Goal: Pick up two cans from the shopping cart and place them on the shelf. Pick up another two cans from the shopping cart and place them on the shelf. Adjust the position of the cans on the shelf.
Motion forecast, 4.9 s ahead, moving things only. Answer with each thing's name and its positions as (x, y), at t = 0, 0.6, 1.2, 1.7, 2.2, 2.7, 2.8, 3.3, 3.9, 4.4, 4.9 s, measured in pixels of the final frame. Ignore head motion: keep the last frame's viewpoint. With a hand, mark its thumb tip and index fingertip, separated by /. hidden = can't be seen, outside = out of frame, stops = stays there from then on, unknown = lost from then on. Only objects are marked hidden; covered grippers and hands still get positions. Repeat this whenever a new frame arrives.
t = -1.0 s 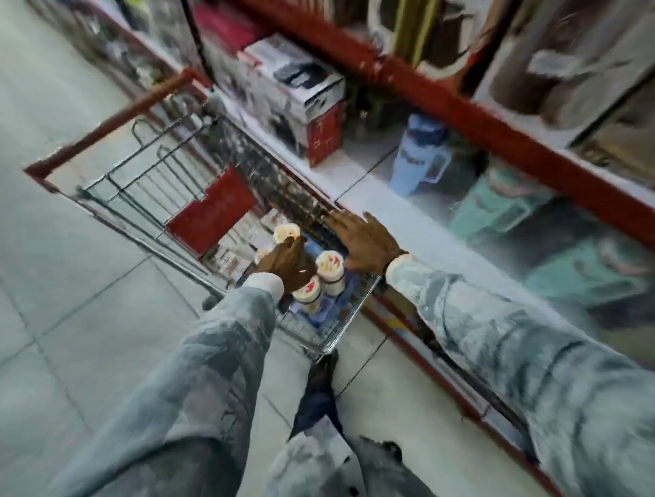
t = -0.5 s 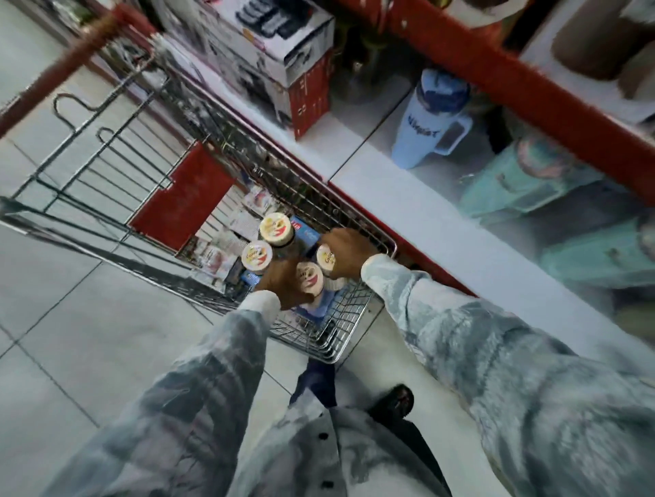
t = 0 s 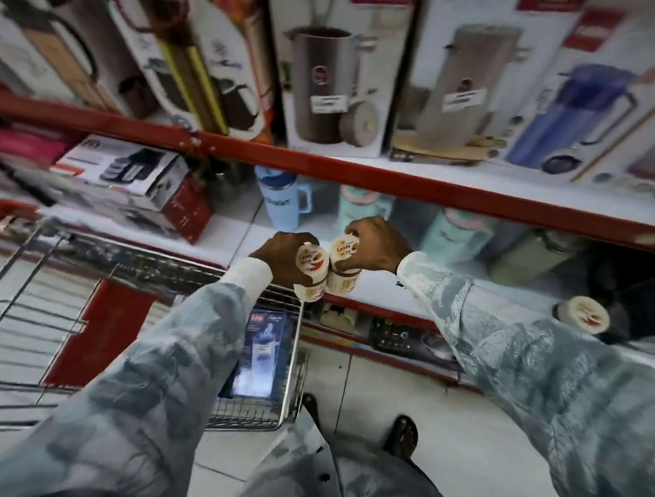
cream can with printed lid: (311, 272) (475, 288) (480, 284) stops
cream can with printed lid: (344, 262) (501, 295) (512, 302) (518, 295) (518, 295) (518, 295) (518, 295) (518, 295) (518, 295) (518, 295) (511, 308)
grey can with printed lid: (182, 357) (182, 357) (182, 357) (182, 357) (192, 354) (215, 284) (256, 264) (383, 264) (359, 263) (359, 263) (361, 253)
pale yellow can with printed lid: (200, 325) (200, 325) (200, 325) (200, 325) (197, 332) (249, 271) (291, 256) (412, 273) (398, 272) (397, 273) (407, 288)
left hand: (314, 284)/(315, 248) (465, 301)/(475, 269) (459, 306)/(478, 256) (277, 307)/(273, 271) (191, 369)/(178, 338) (217, 289)/(223, 258) (249, 273)/(261, 239) (369, 270)/(390, 242) (345, 269)/(366, 243) (342, 268)/(365, 242) (449, 282)/(465, 241)
right hand: (336, 267)/(350, 241) (494, 300)/(514, 282) (498, 310)/(516, 262) (316, 296)/(303, 254) (199, 331)/(174, 324) (247, 278)/(251, 247) (284, 266)/(290, 236) (408, 284)/(419, 252) (395, 284)/(407, 254) (389, 285)/(403, 251) (495, 299)/(501, 256)

